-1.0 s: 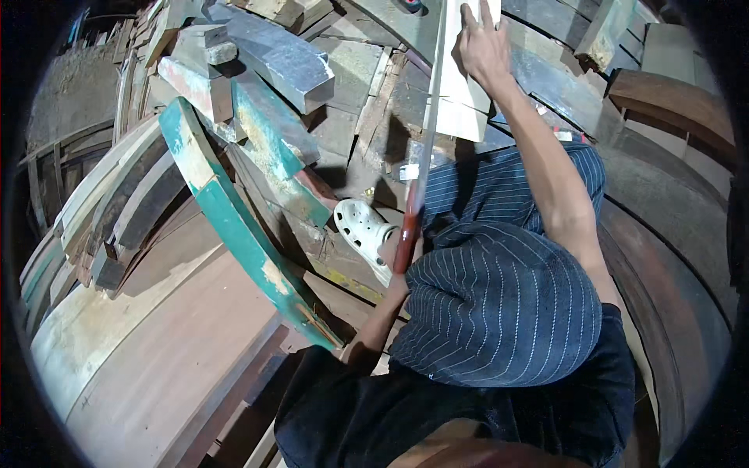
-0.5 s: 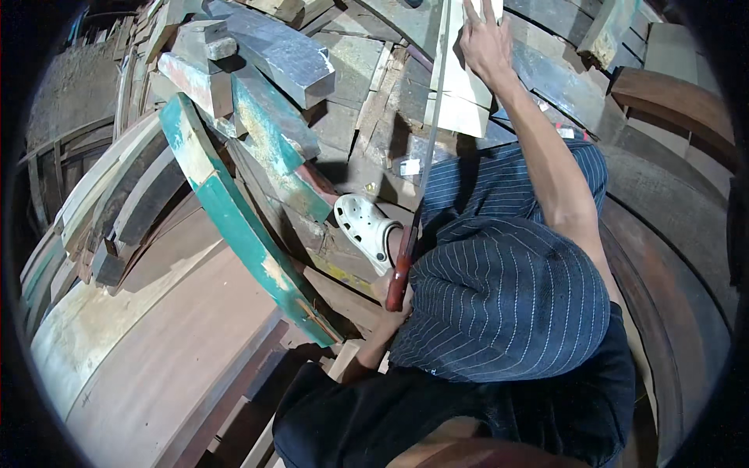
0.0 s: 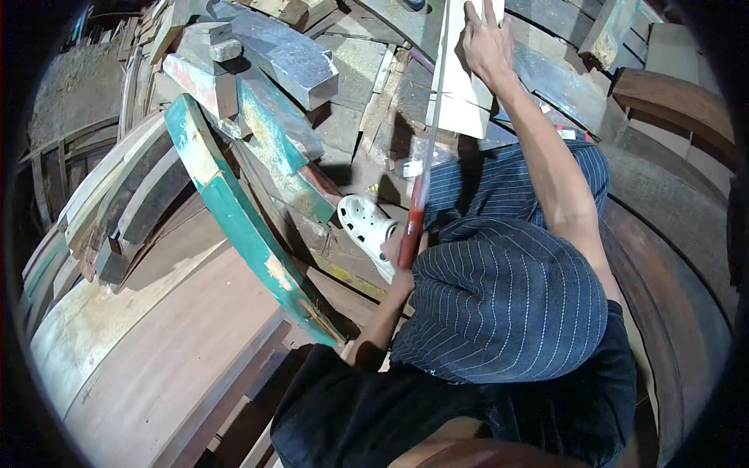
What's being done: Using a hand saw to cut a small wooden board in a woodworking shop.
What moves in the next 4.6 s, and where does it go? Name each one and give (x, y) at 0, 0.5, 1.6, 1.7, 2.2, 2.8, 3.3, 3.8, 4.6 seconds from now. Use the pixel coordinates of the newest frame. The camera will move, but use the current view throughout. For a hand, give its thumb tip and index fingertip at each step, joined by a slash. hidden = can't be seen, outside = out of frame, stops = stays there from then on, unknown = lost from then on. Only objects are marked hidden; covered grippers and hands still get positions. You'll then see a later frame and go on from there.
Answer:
hand saw with red-brown handle: (424, 178) (437, 110) (422, 156) (423, 162) (433, 111) (427, 121) (429, 110) (430, 107) (434, 105)
left hand: (429, 217)/(421, 211) (437, 172)/(433, 177) (427, 207)/(424, 207) (429, 215)/(425, 214) (437, 184)/(431, 181) (430, 178)/(424, 182) (434, 178)/(428, 176) (432, 186)/(424, 178) (440, 186)/(426, 173)

